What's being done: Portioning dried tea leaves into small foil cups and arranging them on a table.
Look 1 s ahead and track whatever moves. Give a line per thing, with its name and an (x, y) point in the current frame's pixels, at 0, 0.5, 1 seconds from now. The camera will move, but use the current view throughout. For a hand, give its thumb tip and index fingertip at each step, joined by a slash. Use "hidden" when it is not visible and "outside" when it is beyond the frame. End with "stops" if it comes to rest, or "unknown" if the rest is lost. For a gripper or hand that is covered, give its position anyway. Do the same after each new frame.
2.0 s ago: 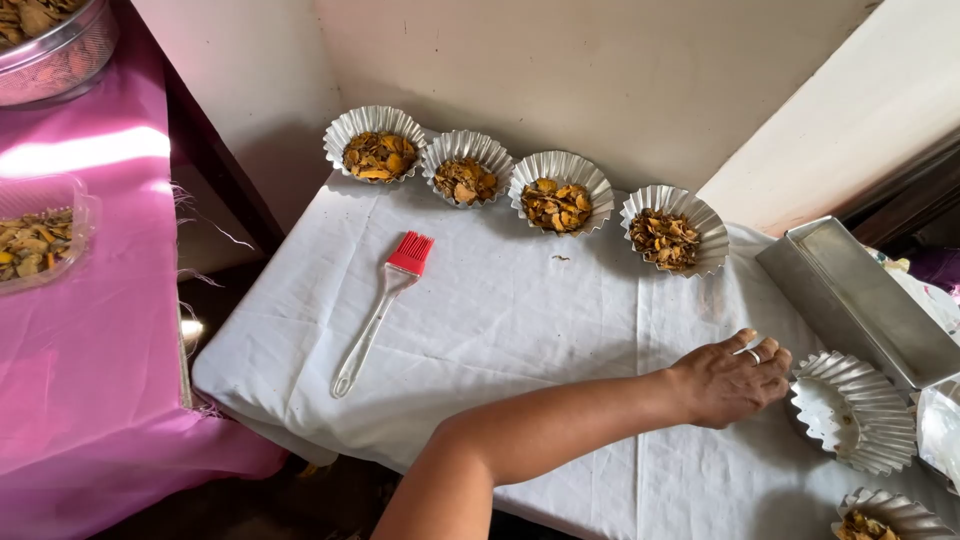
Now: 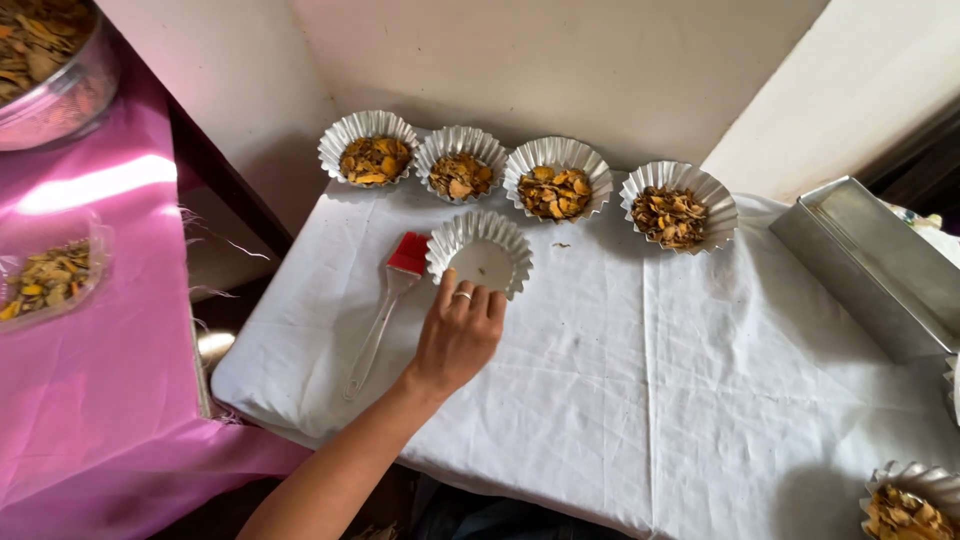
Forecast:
fluted metal cup of yellow dried slices: (915, 507) (915, 507) (831, 411)
left hand: (491, 298)/(490, 308) (501, 305)/(493, 295) (522, 310)/(522, 297)

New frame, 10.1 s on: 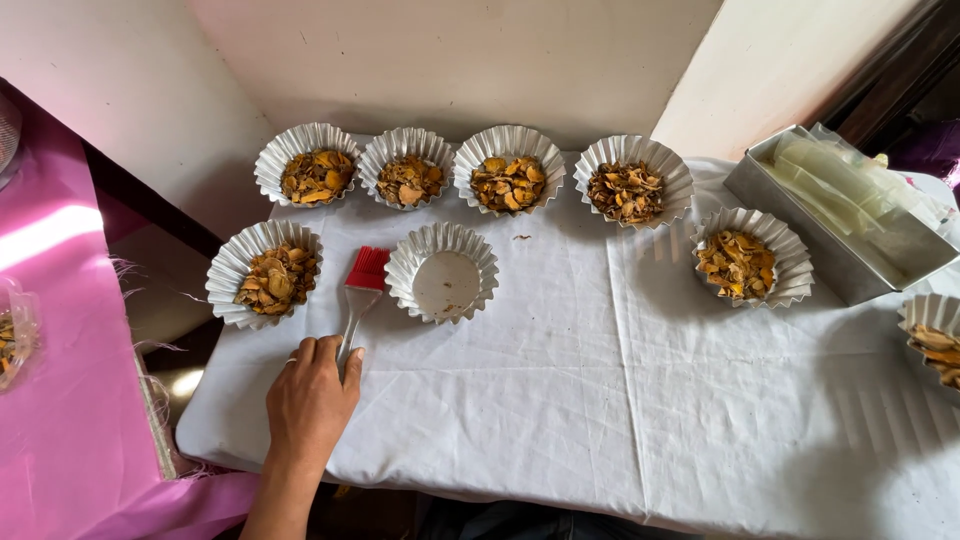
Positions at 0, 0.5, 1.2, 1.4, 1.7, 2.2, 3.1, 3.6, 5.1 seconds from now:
fluted metal cup, initially empty: (441, 272) (441, 272) (386, 256) (453, 273) (597, 275) (580, 266) stops
wide fluted metal cup of dried slices: hidden (876, 335) (481, 277) (478, 277) (474, 277) (465, 265) (479, 267) (470, 273) (470, 273)
red silicone brush with clear handle: (355, 307) (355, 315) (355, 315) (355, 315) (355, 315) (355, 315) (355, 315) (318, 378) (374, 293)
left hand: (358, 356)/(337, 347) (407, 333)/(396, 298) (375, 324)/(367, 305) (428, 337)/(425, 310) (565, 319)/(564, 301) (522, 270)/(518, 241) (460, 256)/(449, 240) (394, 243)/(388, 248) (381, 276)/(413, 266)

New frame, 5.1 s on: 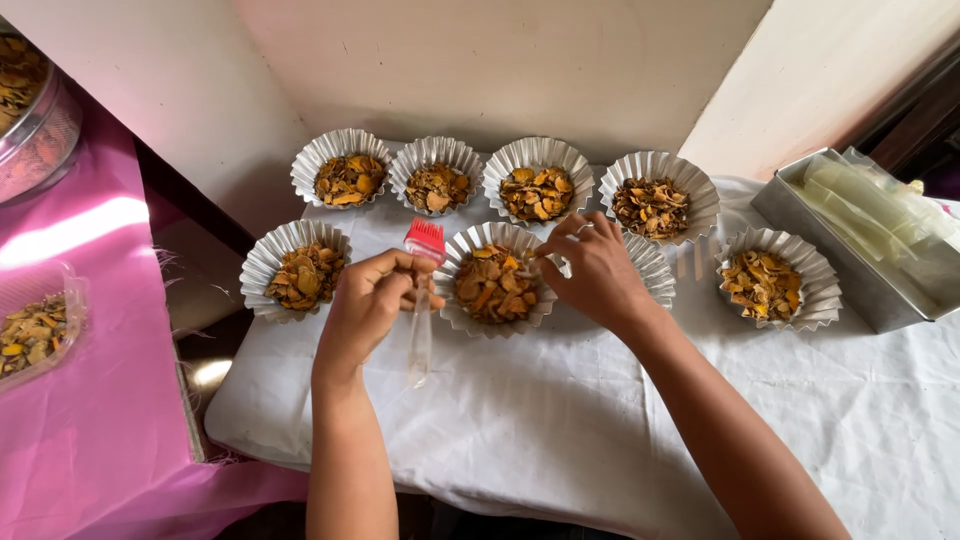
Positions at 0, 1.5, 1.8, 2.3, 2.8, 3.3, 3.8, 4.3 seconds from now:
red silicone brush with clear handle: (422, 295) (408, 246) (414, 247) (463, 258) (413, 258) (410, 259) (412, 251) (413, 251)
left hand: (409, 279)/(440, 271) (439, 222)/(436, 227) (448, 224)/(445, 233) (486, 245)/(483, 246) (446, 236)/(444, 222) (441, 237)/(446, 232) (444, 235)/(448, 232) (444, 227)/(449, 220)
right hand: (540, 263)/(543, 261) (545, 271)/(540, 266) (507, 298)/(506, 294) (548, 243)/(549, 236) (575, 255)/(574, 250) (516, 278)/(516, 272) (578, 256)/(574, 247) (499, 305)/(488, 293)

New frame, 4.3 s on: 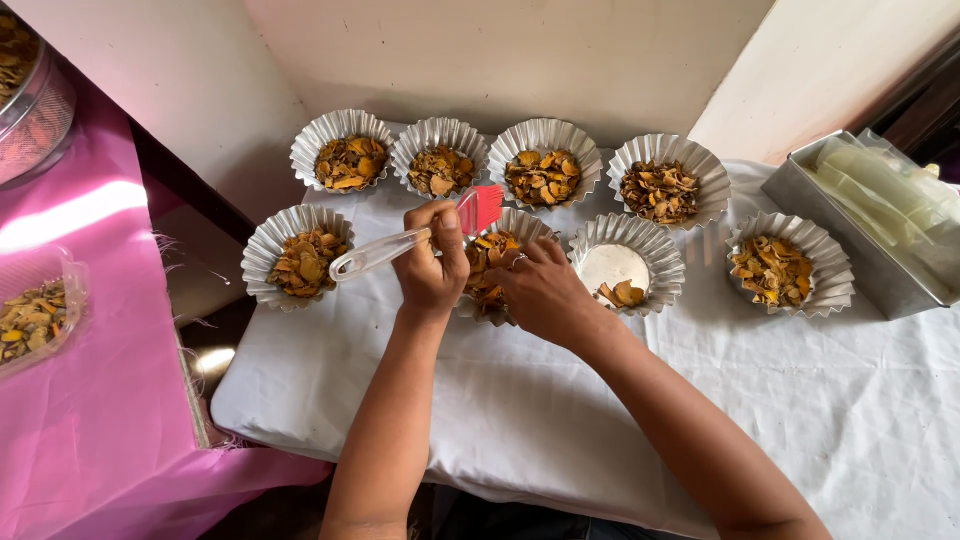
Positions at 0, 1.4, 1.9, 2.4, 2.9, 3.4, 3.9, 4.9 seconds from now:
red silicone brush with clear handle: (420, 235) (402, 239) (406, 239) (432, 239) (429, 239) (435, 255) (419, 238) (481, 255)
left hand: (451, 211)/(455, 204) (429, 217)/(438, 220) (440, 222)/(445, 218) (461, 222)/(461, 219) (461, 220)/(461, 218) (465, 241)/(472, 237) (448, 221)/(450, 215) (495, 245)/(497, 245)
right hand: (505, 292)/(493, 280) (526, 267)/(531, 261) (546, 225)/(545, 220) (619, 238)/(620, 240) (532, 286)/(543, 276) (531, 223)/(526, 218) (620, 247)/(635, 238) (553, 204)/(555, 204)

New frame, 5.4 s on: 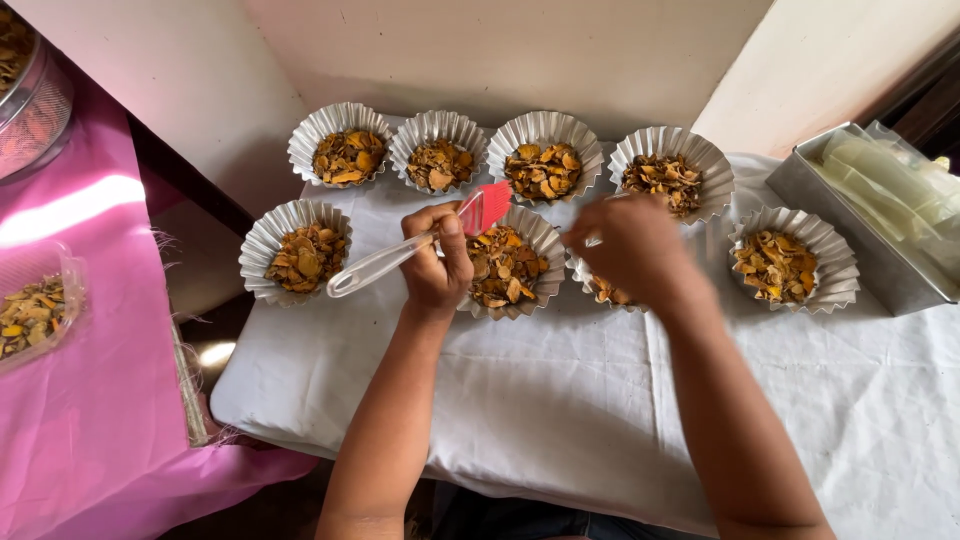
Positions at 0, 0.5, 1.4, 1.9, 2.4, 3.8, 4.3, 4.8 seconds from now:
red silicone brush with clear handle: (423, 240) (418, 245) (411, 233) (391, 232) (417, 221) (398, 229) (417, 250) (411, 201)
dried orange-brown slice: hidden hidden hidden hidden hidden (520, 225) (535, 215) (545, 204)
left hand: (451, 223)/(451, 220) (450, 228)/(453, 225) (438, 216)/(443, 211) (421, 213)/(435, 215) (442, 207)/(445, 210) (427, 213)/(434, 213) (444, 234)/(451, 231) (414, 185)/(427, 196)
right hand: (574, 237)/(570, 241) (526, 237)/(525, 240) (502, 293)/(510, 270) (522, 225)/(517, 229) (572, 212)/(572, 214) (535, 229)/(533, 220) (538, 217)/(536, 211) (559, 211)/(548, 199)

